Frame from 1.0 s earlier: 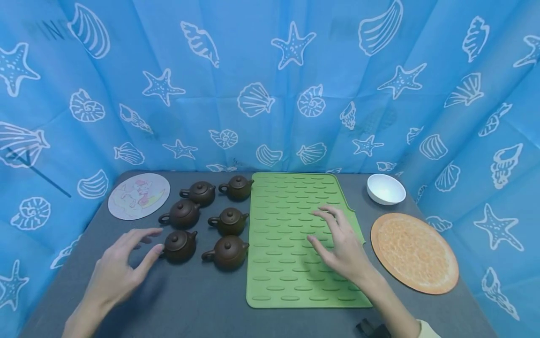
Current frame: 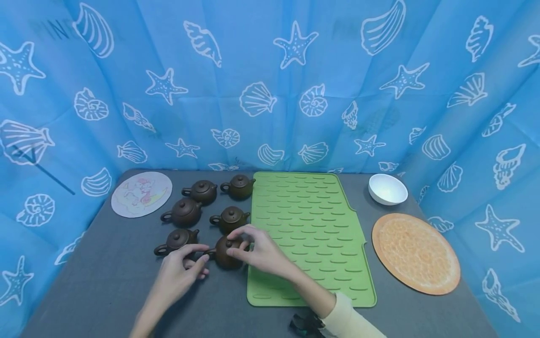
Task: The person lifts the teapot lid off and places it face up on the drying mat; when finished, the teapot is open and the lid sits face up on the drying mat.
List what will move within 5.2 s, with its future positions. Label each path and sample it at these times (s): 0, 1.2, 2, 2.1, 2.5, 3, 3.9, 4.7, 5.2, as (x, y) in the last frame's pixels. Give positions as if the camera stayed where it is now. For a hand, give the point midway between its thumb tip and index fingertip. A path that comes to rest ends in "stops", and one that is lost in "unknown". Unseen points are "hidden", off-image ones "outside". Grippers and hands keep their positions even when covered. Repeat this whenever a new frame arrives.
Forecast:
brown clay teapot lid: (229, 245) (230, 245) (262, 232) (266, 231) (281, 223) (293, 222) (277, 241) stops
left hand: (213, 252) (213, 251) (214, 251) (213, 251) (214, 251) (213, 251) (213, 251) (214, 245) (214, 227)
right hand: (233, 246) (232, 243) (268, 227) (272, 228) (285, 223) (298, 219) (280, 240) (278, 234) (262, 222)

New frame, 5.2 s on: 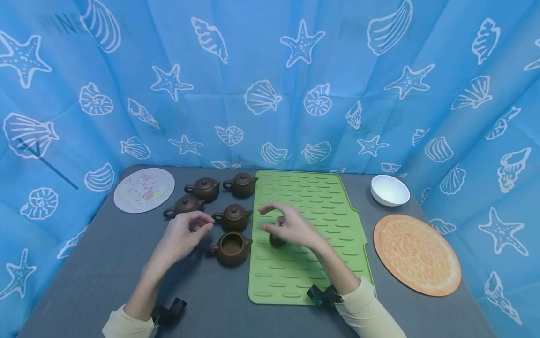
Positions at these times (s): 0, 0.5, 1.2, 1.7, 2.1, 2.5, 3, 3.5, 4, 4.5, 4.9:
brown clay teapot lid: (235, 212) (235, 212) (234, 211) (242, 211) (262, 210) (277, 215) (299, 225) (305, 240) stops
left hand: (217, 224) (219, 212) (220, 213) (220, 214) (220, 214) (219, 214) (220, 214) (220, 214) (220, 214) (220, 213) (223, 204)
right hand: (265, 220) (239, 211) (238, 211) (249, 209) (269, 207) (283, 211) (301, 226) (308, 240) (306, 241) (305, 224) (289, 206)

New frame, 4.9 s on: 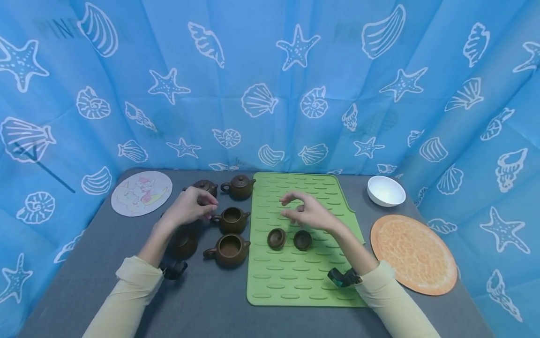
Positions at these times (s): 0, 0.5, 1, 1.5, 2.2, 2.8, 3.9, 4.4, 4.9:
brown clay teapot lid: (240, 181) (240, 181) (240, 181) (239, 180) (244, 178) (279, 187) (324, 241) stops
left hand: (221, 206) (225, 189) (228, 184) (227, 183) (227, 183) (227, 184) (227, 184) (227, 183) (224, 181)
right hand: (286, 207) (259, 190) (245, 179) (243, 178) (250, 176) (286, 181) (328, 238) (330, 242) (326, 243)

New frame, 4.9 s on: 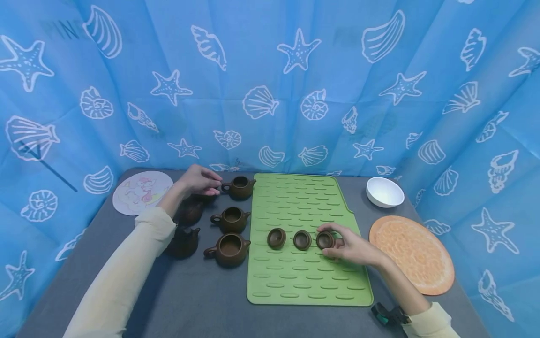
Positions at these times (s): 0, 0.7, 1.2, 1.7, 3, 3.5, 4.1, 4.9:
brown clay teapot lid: hidden (204, 186) (204, 186) (204, 186) (202, 187) (201, 184) (235, 179) (270, 201)
left hand: (225, 181) (205, 179) (188, 185) stops
right hand: (326, 243) (328, 232) (310, 215) (270, 196) (207, 184) (204, 182) (241, 178) (274, 198)

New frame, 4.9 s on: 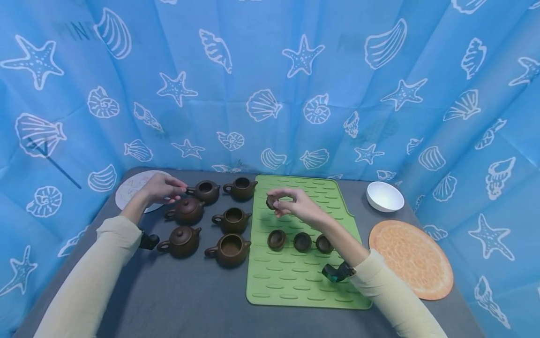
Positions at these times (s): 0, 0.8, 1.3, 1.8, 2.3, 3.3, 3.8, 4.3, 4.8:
brown clay teapot lid: (272, 202) (281, 214) (277, 218) stops
left hand: (190, 189) (189, 189) (190, 188) (189, 190) (186, 193) (176, 210) stops
right hand: (276, 199) (283, 212) (280, 216) (281, 219) (280, 217) (251, 204) (210, 201) (192, 201) (190, 202)

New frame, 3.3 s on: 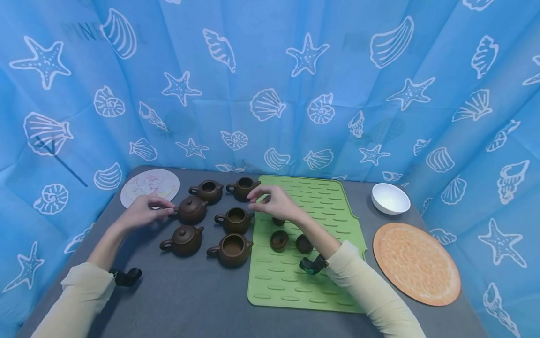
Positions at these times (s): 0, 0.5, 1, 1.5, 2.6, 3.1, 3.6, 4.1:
brown clay teapot lid: (190, 204) (190, 204) (190, 204) (189, 205) (266, 198) (296, 200) (302, 216) (302, 218)
right hand: (253, 204) (212, 200) (195, 201) (193, 202) (274, 193) (298, 199) (307, 216) (307, 219)

